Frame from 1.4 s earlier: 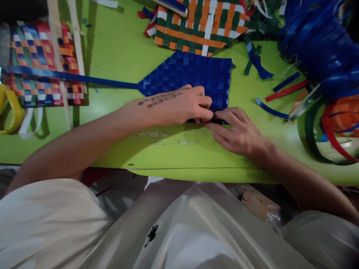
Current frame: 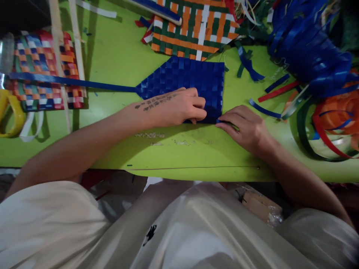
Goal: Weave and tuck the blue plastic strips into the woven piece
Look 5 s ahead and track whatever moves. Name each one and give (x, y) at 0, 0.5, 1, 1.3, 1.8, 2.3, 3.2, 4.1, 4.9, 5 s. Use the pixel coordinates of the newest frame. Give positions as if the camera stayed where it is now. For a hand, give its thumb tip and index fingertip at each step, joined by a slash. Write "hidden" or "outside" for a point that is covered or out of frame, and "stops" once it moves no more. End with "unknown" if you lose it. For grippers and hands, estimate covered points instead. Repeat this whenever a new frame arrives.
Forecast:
right hand: (216, 125)/(216, 122) (213, 128)/(210, 121) (202, 123)/(198, 120) (205, 123)/(196, 123) (206, 123)/(199, 123) (207, 123)/(203, 122) (209, 123)/(201, 124) (219, 125)/(215, 122) (217, 124)/(215, 120) (219, 124)/(218, 122)

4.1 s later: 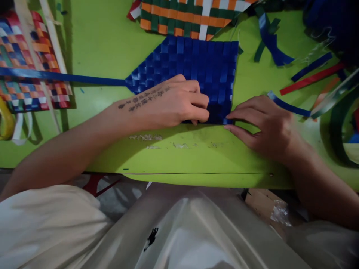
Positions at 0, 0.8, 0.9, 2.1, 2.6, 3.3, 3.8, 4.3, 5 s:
blue woven piece with a long strip tail: (188, 78) (188, 80) (188, 79) (186, 83) (186, 83) (183, 85) (183, 87) (210, 64) (198, 103)
left hand: (197, 110)/(198, 122) (198, 113)/(200, 121) (200, 118)/(203, 118) (197, 126)/(208, 103) (187, 125)/(202, 119) (189, 121)/(195, 107) (190, 124)/(196, 109) (200, 141)/(194, 136) (184, 144)/(183, 131)
right hand: (226, 125)/(222, 122) (224, 125)/(222, 119) (227, 124)/(226, 122) (227, 123)/(234, 115) (227, 109)/(231, 120) (225, 107)/(227, 110) (222, 109)/(226, 111) (264, 106)/(258, 103) (190, 172)/(187, 157)

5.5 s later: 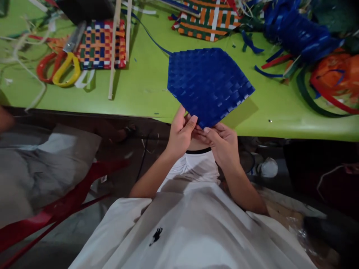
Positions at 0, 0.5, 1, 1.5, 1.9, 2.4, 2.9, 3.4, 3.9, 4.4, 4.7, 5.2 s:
blue woven piece with a long strip tail: (206, 84) (201, 103) (199, 102) (200, 96) (199, 92) (199, 88) (203, 90) (205, 93) (201, 91) (200, 89) (199, 90) (200, 105)
left hand: (204, 112)/(201, 98) (185, 108)/(182, 112) (183, 112)/(183, 107) (186, 112)/(185, 105) (188, 117)/(180, 97) (189, 116)/(181, 97) (197, 124)/(183, 98) (203, 129)/(187, 97) (201, 127)/(185, 96) (205, 126)/(185, 96) (200, 127)/(190, 106) (196, 139)/(209, 131)
right hand: (201, 127)/(201, 123) (198, 141)/(201, 134) (199, 141)/(200, 135) (202, 141)/(201, 137) (209, 141)/(205, 135) (206, 141)/(205, 137) (208, 140)/(208, 137) (208, 140)/(210, 137) (211, 140)/(209, 134) (210, 137)/(211, 133) (211, 137)/(210, 133) (206, 137)/(205, 147)

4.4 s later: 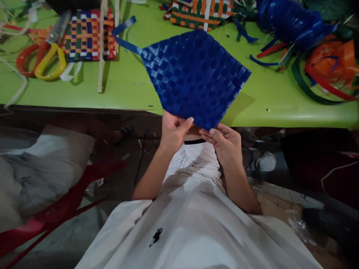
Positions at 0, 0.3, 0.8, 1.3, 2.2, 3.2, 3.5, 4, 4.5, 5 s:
blue woven piece with a long strip tail: (195, 76) (195, 78) (196, 95) (195, 95) (192, 34) (194, 46) (203, 51) (205, 44) stops
left hand: (202, 115)/(180, 86) (197, 116)/(186, 96) (194, 132)/(206, 122) (199, 124)/(212, 116) (179, 0)/outside (178, 9)/(172, 10) (182, 23)/(182, 24) (174, 10)/(174, 10) (176, 15)/(177, 14) (177, 5)/(178, 9)
right hand: (207, 128)/(208, 125) (208, 128)/(208, 125) (204, 127)/(203, 140) (213, 122)/(209, 142) (207, 83)/(210, 93) (209, 11)/(208, 17) (211, 11)/(209, 15) (217, 5)/(214, 10) (218, 3)/(216, 9) outside/(217, 6)

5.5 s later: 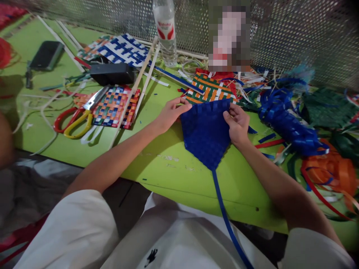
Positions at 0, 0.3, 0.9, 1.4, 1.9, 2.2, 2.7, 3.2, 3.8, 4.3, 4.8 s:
blue woven piece with a long strip tail: (207, 132) (205, 134) (205, 135) (204, 137) (205, 140) (204, 142) (204, 143) (203, 144) (199, 148) (198, 150) (197, 151)
left hand: (193, 107)/(190, 109) (196, 113)/(194, 114) (195, 117)/(197, 113) (192, 121)/(193, 120) (192, 123)/(202, 117) (192, 125)/(200, 122) (196, 126)/(202, 122) (198, 130)/(206, 120) (197, 125)/(205, 119) (195, 126)/(206, 117) (193, 132)/(201, 119)
right hand: (222, 112)/(223, 105) (219, 114)/(220, 107) (218, 114)/(218, 106) (217, 117)/(216, 108) (214, 118)/(212, 109) (211, 120)/(209, 111) (212, 120)/(209, 112) (212, 120)/(209, 111) (202, 128)/(209, 119) (204, 127)/(211, 122) (204, 127)/(210, 123)

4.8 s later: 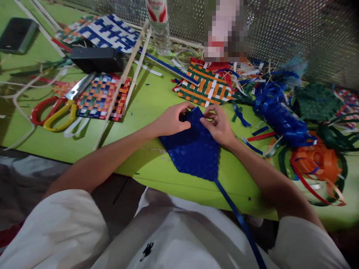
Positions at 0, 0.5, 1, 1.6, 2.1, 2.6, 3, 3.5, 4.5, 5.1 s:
blue woven piece with a long strip tail: (191, 144) (191, 144) (187, 148) (187, 147) (186, 148) (188, 143) (209, 102) (218, 79) (204, 86) (207, 94)
left hand: (188, 124)/(196, 111) (189, 123)/(195, 113) (196, 117)/(186, 124) (197, 114)/(182, 122) (197, 117)/(185, 125) (192, 92)/(185, 113) (160, 65)/(166, 74) (206, 136)/(214, 108) (183, 102)/(181, 97) (188, 100)/(189, 95)
right hand: (198, 119)/(205, 115) (199, 118)/(205, 113) (194, 122)/(201, 116) (195, 121)/(201, 116) (194, 122)/(198, 113) (198, 118)/(199, 109) (237, 93)/(238, 89) (251, 85)/(250, 83) (214, 108)/(219, 105) (227, 104)/(222, 102)

